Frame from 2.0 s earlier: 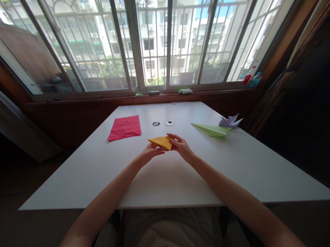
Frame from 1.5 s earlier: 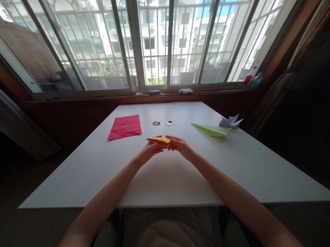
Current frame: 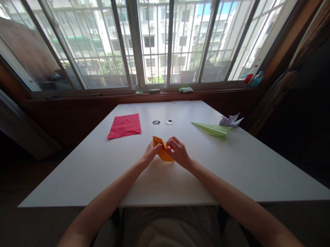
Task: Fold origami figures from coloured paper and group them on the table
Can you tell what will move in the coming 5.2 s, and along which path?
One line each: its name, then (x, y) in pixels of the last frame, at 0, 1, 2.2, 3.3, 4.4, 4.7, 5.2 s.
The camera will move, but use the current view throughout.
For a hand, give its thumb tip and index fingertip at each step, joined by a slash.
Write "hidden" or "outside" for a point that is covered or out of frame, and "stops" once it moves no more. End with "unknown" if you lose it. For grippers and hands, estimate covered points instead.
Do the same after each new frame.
orange origami boat: (163, 151) (164, 151) (164, 149) (164, 149) (158, 137) (162, 139) (163, 141)
left hand: (162, 145)/(163, 144) (163, 144)/(164, 143) (164, 144)/(162, 142) (162, 141)/(161, 141) (157, 139)/(157, 138) (160, 142)/(159, 138) (160, 143)/(160, 139)
right hand: (167, 147)/(166, 149) (169, 145)/(167, 147) (165, 146)/(168, 141) (168, 143)/(166, 143) (170, 143)/(165, 136) (167, 146)/(162, 142) (166, 149)/(163, 148)

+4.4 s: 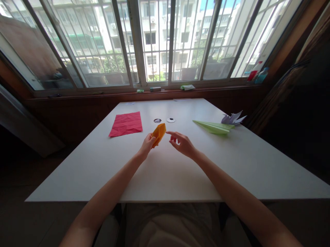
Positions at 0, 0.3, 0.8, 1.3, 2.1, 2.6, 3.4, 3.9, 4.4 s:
orange origami boat: (159, 134) (164, 137) (164, 138) (166, 137) (169, 137) (166, 136) (169, 144) (166, 142) (169, 141)
left hand: (158, 137)/(158, 136) (161, 140)/(161, 135) (162, 141)/(161, 137) (165, 145)/(164, 135) (166, 148)/(170, 136) (165, 141)/(167, 135) (166, 141)/(171, 147) (163, 139)/(167, 144) (168, 144)/(171, 142)
right hand: (172, 141)/(166, 134) (168, 144)/(164, 140) (167, 147)/(165, 145) (166, 142)/(166, 141) (169, 140)/(172, 136) (173, 134)/(177, 127) (170, 138)/(170, 138) stops

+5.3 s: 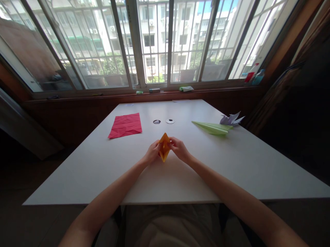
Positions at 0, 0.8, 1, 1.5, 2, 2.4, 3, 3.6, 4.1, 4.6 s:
orange origami boat: (164, 147) (165, 144) (164, 144) (162, 144) (165, 147) (167, 149) (160, 141) (164, 138) (207, 128) (209, 129)
left hand: (164, 141)/(166, 145) (163, 141)/(166, 144) (161, 140)/(164, 145) (161, 140)/(163, 144) (165, 146)/(166, 146) (166, 148)/(168, 148) (161, 142)/(161, 141) (164, 142)/(161, 140) (142, 134)/(137, 127) (137, 138)/(137, 137)
right hand: (168, 143)/(164, 141) (168, 141)/(170, 142) (167, 143)/(165, 145) (168, 146)/(164, 147) (169, 145)/(169, 143) (170, 146)/(170, 146) (165, 147)/(163, 140) (168, 144)/(166, 139) (206, 132)/(209, 128) (209, 133)/(213, 126)

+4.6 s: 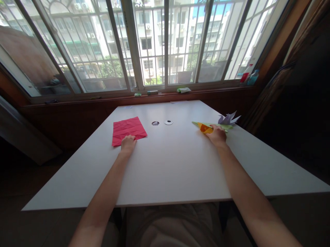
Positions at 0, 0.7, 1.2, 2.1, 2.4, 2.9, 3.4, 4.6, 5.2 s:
red origami paper: (128, 130) (129, 132) (157, 151) (168, 150) (167, 146) (166, 152) (165, 154) (157, 152) (157, 156)
left hand: (136, 140)/(135, 139) (137, 140)/(139, 141) (171, 163)/(174, 164) (152, 139)/(153, 138) (149, 137)/(152, 136) (143, 138)/(149, 142) (165, 153)/(164, 144) (154, 145)/(150, 139) (153, 146)/(147, 142)
right hand: (206, 133)/(210, 126) (180, 135)/(181, 129) (175, 138)/(176, 138) (178, 135)/(176, 133) (180, 135)/(177, 132) (178, 136)/(178, 139) (174, 144)/(172, 134) (167, 150)/(159, 148) (167, 150)/(159, 148)

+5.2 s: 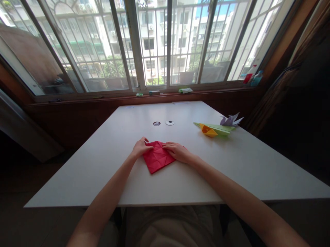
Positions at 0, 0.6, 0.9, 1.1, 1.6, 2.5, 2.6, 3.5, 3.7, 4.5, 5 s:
red origami paper: (158, 156) (165, 150) (165, 150) (165, 150) (166, 151) (167, 150) (168, 150) (161, 141) (159, 137) (166, 147) (167, 146)
left hand: (154, 147)/(149, 142) (165, 156)/(168, 149) (166, 162)/(169, 149) (167, 159)/(169, 151) (158, 149)/(160, 149) (170, 161)/(169, 148) (171, 161)/(170, 148) (161, 145)/(164, 143) (157, 139)/(158, 136) (151, 145)/(152, 139) (164, 153)/(166, 149)
right hand: (169, 151)/(161, 149) (168, 149)/(164, 147) (168, 151)/(165, 151) (170, 158)/(166, 151) (175, 147)/(172, 146) (176, 149)/(176, 148) (176, 148)/(177, 147) (174, 139)/(172, 136) (171, 146)/(168, 140) (178, 145)/(176, 140) (170, 155)/(168, 149)

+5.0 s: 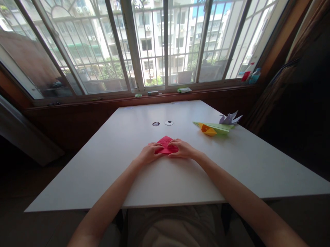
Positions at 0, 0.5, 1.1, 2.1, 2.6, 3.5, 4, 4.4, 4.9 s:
red origami paper: (166, 146) (166, 145) (165, 143) (163, 143) (163, 144) (167, 146) (165, 146) (169, 143) (161, 138)
left hand: (163, 153)/(166, 149) (156, 146)/(156, 142) (164, 152)/(169, 147) (161, 148)/(163, 148) (161, 148)/(161, 150) (158, 146)/(161, 135) (160, 146)/(162, 137) (158, 139)/(164, 136) (157, 140)/(157, 139)
right hand: (170, 155)/(168, 149) (178, 146)/(178, 145) (167, 150)/(162, 146) (168, 148)/(168, 144) (170, 146)/(168, 145) (168, 144)/(165, 136) (172, 140)/(168, 137) (176, 140)/(170, 136) (175, 137)/(170, 135)

